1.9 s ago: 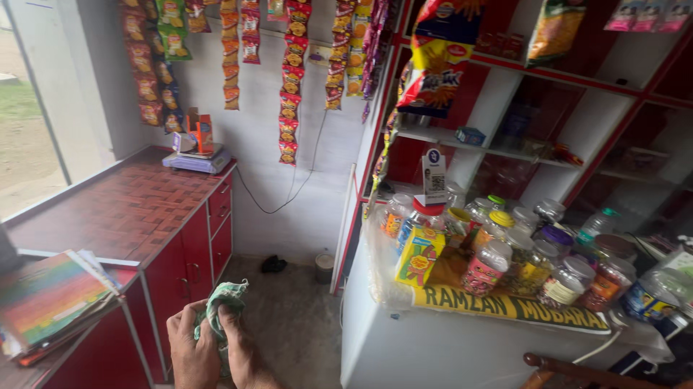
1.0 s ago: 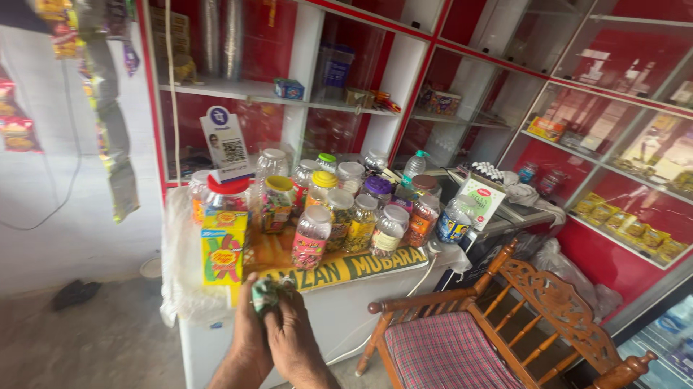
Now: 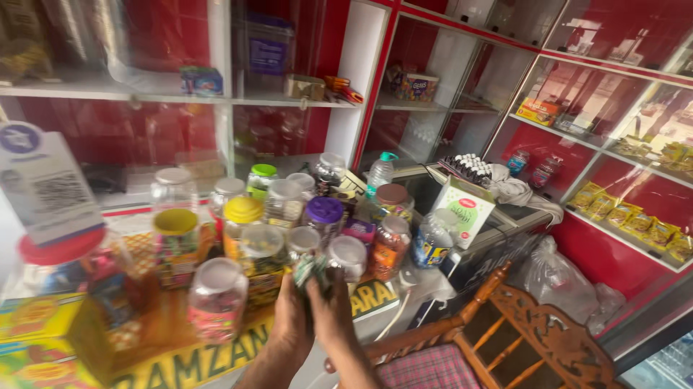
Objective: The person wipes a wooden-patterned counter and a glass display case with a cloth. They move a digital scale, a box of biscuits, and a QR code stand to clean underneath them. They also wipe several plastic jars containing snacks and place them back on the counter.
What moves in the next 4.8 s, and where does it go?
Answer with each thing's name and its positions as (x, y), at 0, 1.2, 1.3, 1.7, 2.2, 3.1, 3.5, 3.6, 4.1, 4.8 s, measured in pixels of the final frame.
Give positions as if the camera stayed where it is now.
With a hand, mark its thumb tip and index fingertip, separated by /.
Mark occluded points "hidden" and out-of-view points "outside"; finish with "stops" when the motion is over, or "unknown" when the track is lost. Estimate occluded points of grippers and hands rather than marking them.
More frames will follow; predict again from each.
green and white cloth: (311, 271) (389, 209) (389, 211) (387, 207) (384, 207) (381, 211) (397, 212) (397, 205) (365, 155) (87, 256)
candy jar with brown lid: (391, 207) (371, 206) (374, 207) (375, 206) (375, 204) (375, 205) (390, 205) (388, 197) (352, 159) (11, 315)
left hand: (293, 267)/(319, 263) (375, 211)/(350, 201) (377, 210)/(350, 201) (381, 208)/(355, 203) (380, 205)/(354, 200) (379, 207)/(354, 207) (389, 204)/(366, 196) (389, 191)/(369, 185) (343, 139)/(323, 139) outside
right hand: (311, 271)/(324, 264) (380, 210)/(404, 198) (380, 213)/(403, 201) (377, 208)/(396, 201) (377, 206)/(397, 199) (374, 215)/(404, 198) (387, 212)/(410, 202) (390, 203)/(415, 193) (356, 153)/(377, 132) (54, 253)/(87, 199)

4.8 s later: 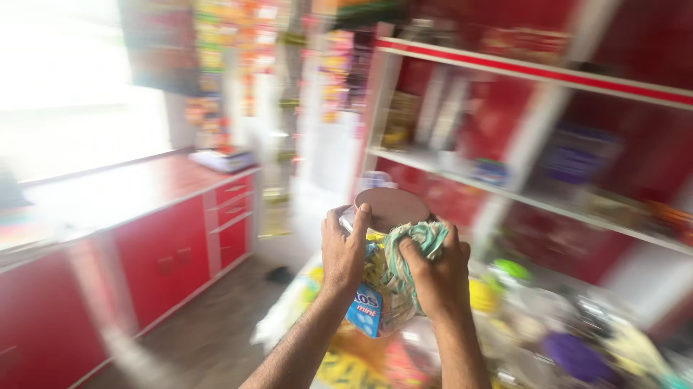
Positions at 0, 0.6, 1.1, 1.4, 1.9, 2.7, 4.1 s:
green and white cloth: (412, 254) outside outside outside outside outside outside
candy jar with brown lid: (381, 265) outside outside outside outside outside outside
left hand: (363, 210)/(349, 208) outside outside outside outside outside outside
right hand: (402, 243)/(427, 219) outside outside outside outside outside outside

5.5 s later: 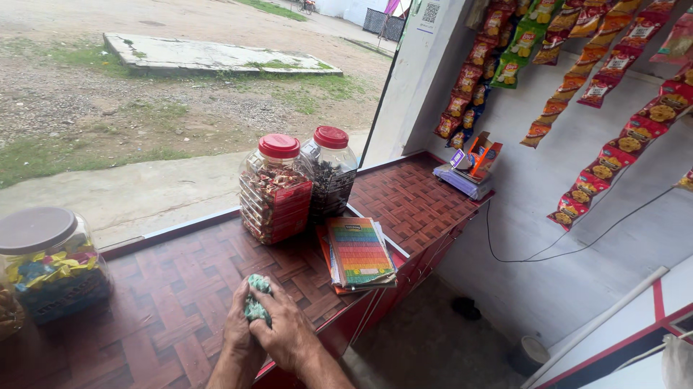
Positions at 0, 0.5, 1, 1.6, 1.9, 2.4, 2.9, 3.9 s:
green and white cloth: (257, 299) (234, 323) outside stops
left hand: (249, 291)/(261, 284) (212, 307)/(218, 301) outside/(44, 376) (164, 321)/(120, 268) (169, 325)/(110, 267) (161, 361)/(73, 288) (137, 388)/(26, 309) (119, 380)/(10, 307)
right hand: (258, 317)/(259, 290) (286, 354)/(281, 322) (187, 360)/(189, 319) (157, 329)/(172, 261) (170, 335)/(186, 257) (162, 370)/(184, 260) outside/(149, 276) outside/(111, 271)

